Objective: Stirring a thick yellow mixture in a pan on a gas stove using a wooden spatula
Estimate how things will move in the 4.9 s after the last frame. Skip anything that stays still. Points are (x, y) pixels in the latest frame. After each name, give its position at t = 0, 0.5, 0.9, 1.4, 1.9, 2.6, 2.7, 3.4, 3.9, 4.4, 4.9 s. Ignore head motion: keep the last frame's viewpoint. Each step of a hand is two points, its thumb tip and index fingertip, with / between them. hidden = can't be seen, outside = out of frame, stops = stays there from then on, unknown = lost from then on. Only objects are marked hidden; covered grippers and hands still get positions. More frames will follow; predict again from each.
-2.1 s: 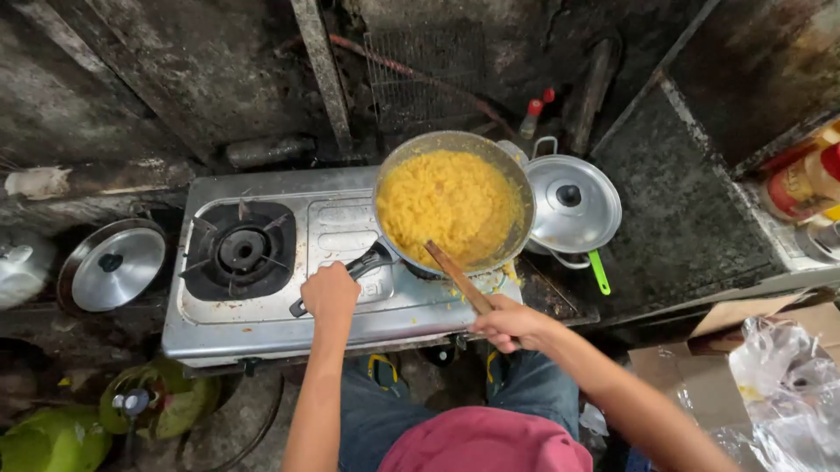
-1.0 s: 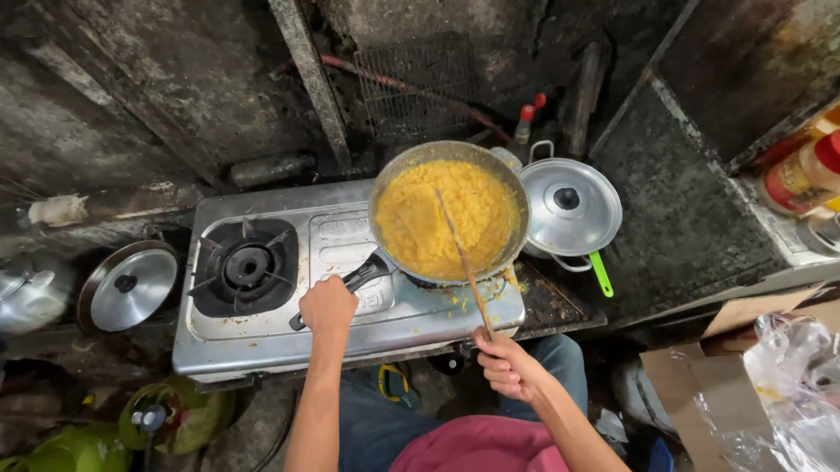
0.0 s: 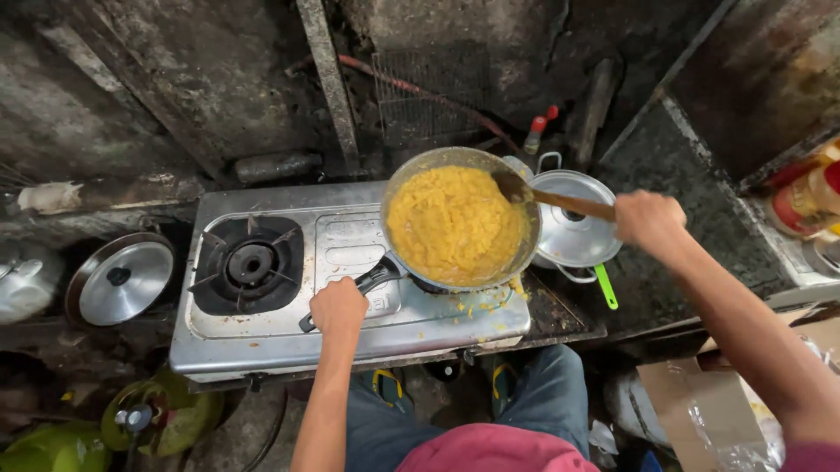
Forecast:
wooden spatula: (562, 202) (532, 229) (560, 214) (511, 259) (548, 234) (492, 266) (498, 249) (501, 259) (506, 239) (562, 232) (491, 279)
right hand: (628, 225)/(627, 225) (588, 255)/(574, 241) (635, 242)/(627, 238) (541, 302)/(536, 287) (607, 275)/(604, 271) (529, 325)/(526, 304) (555, 313)/(552, 298) (530, 305)/(525, 293) (571, 299)/(565, 286) (618, 256)/(617, 257) (512, 325)/(515, 303)

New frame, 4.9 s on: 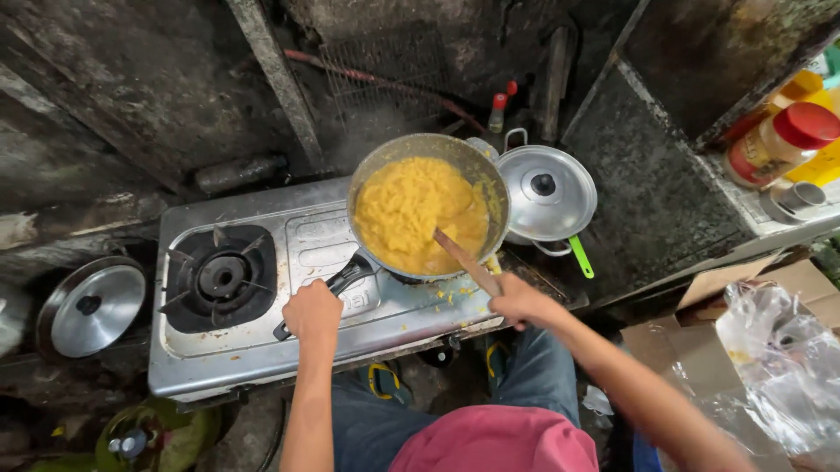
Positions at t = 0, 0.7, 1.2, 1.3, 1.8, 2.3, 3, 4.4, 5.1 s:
wooden spatula: (467, 264) (465, 233) (525, 211) (524, 238) (463, 263) (456, 244) (486, 255) (488, 272) (485, 251)
right hand: (491, 307)/(494, 285) (530, 290)/(523, 273) (578, 241)/(582, 242) (575, 267)/(584, 278) (480, 311)/(480, 288) (474, 298)/(472, 293) (548, 287)/(532, 266) (512, 297)/(540, 300) (499, 273)/(520, 272)

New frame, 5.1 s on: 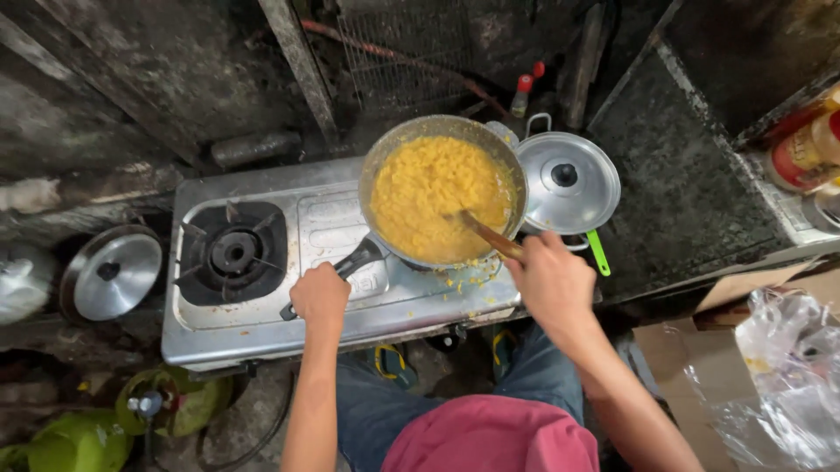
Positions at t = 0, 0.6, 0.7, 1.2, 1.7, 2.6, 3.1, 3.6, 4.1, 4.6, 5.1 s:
wooden spatula: (496, 240) (498, 223) (488, 209) (488, 218) (513, 209) (494, 253) (465, 218) (499, 272) (447, 240) (466, 273) (436, 228)
right hand: (509, 264)/(532, 264) (507, 248)/(530, 250) (495, 237)/(516, 238) (496, 244)/(517, 241) (528, 227)/(548, 231) (500, 285)/(525, 292) (469, 243)/(490, 227) (525, 301)/(570, 307) (442, 278)/(464, 246) (470, 302)/(483, 224) (432, 250)/(443, 200)

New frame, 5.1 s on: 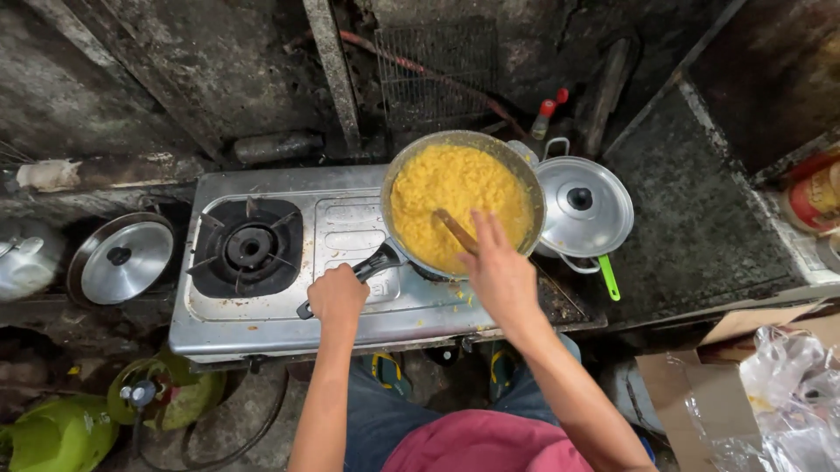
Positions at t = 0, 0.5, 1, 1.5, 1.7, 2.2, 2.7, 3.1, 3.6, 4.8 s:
wooden spatula: (462, 236) (446, 251) (477, 249) (467, 256) (476, 254) (461, 252) (488, 280) (497, 263) (493, 239) (497, 231)
right hand: (456, 257)/(471, 208) (459, 265)/(470, 213) (510, 271)/(519, 216) (500, 266)/(502, 267) (528, 265)/(518, 257) (468, 269)/(488, 253) (507, 295)/(529, 269) (527, 293)/(547, 267) (502, 265)/(526, 243) (493, 249)/(517, 231)

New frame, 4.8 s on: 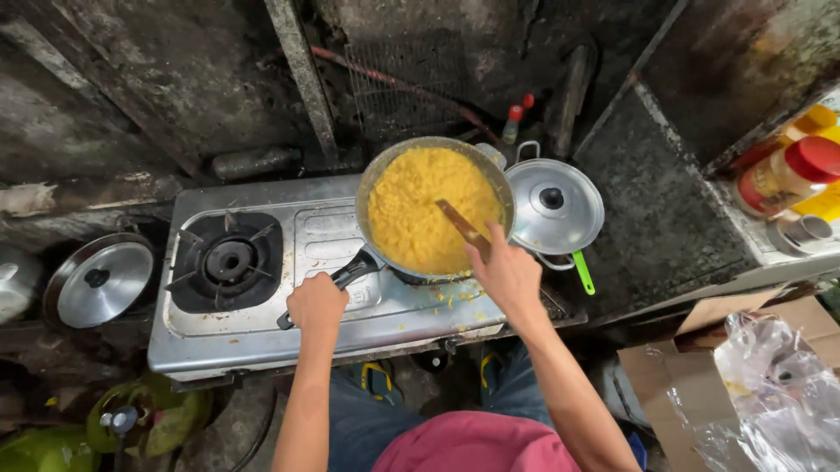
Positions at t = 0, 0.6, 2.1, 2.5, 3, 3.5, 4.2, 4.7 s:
wooden spatula: (466, 229) (478, 240) (493, 234) (495, 227) (513, 225) (535, 229) (520, 210) (505, 213)
right hand: (463, 248)/(485, 229) (489, 265)/(501, 251) (505, 256)/(525, 248) (504, 252)/(522, 251) (534, 246)/(550, 243) (569, 258)/(584, 245) (563, 229)/(570, 226) (549, 238)/(553, 220)

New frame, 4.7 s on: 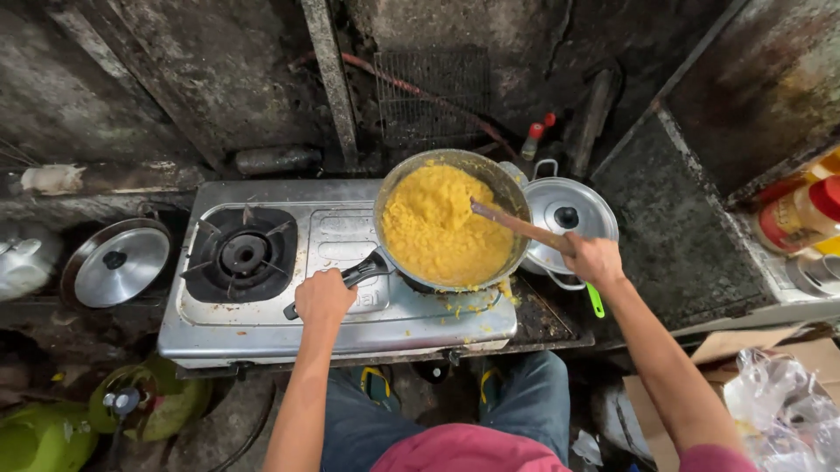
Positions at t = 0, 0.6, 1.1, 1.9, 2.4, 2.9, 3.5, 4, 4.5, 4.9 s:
wooden spatula: (521, 227) (531, 240) (526, 245) (527, 238) (531, 243) (550, 219) (507, 274) (489, 279) (482, 277) (489, 259)
right hand: (564, 255)/(568, 237) (603, 264)/(606, 252) (574, 286)/(592, 301) (567, 292)/(564, 278) (579, 300)/(572, 297) (622, 256)/(623, 249) (553, 296)/(562, 299) (514, 323)/(513, 325) (510, 331)/(504, 336) (519, 320)/(507, 330)

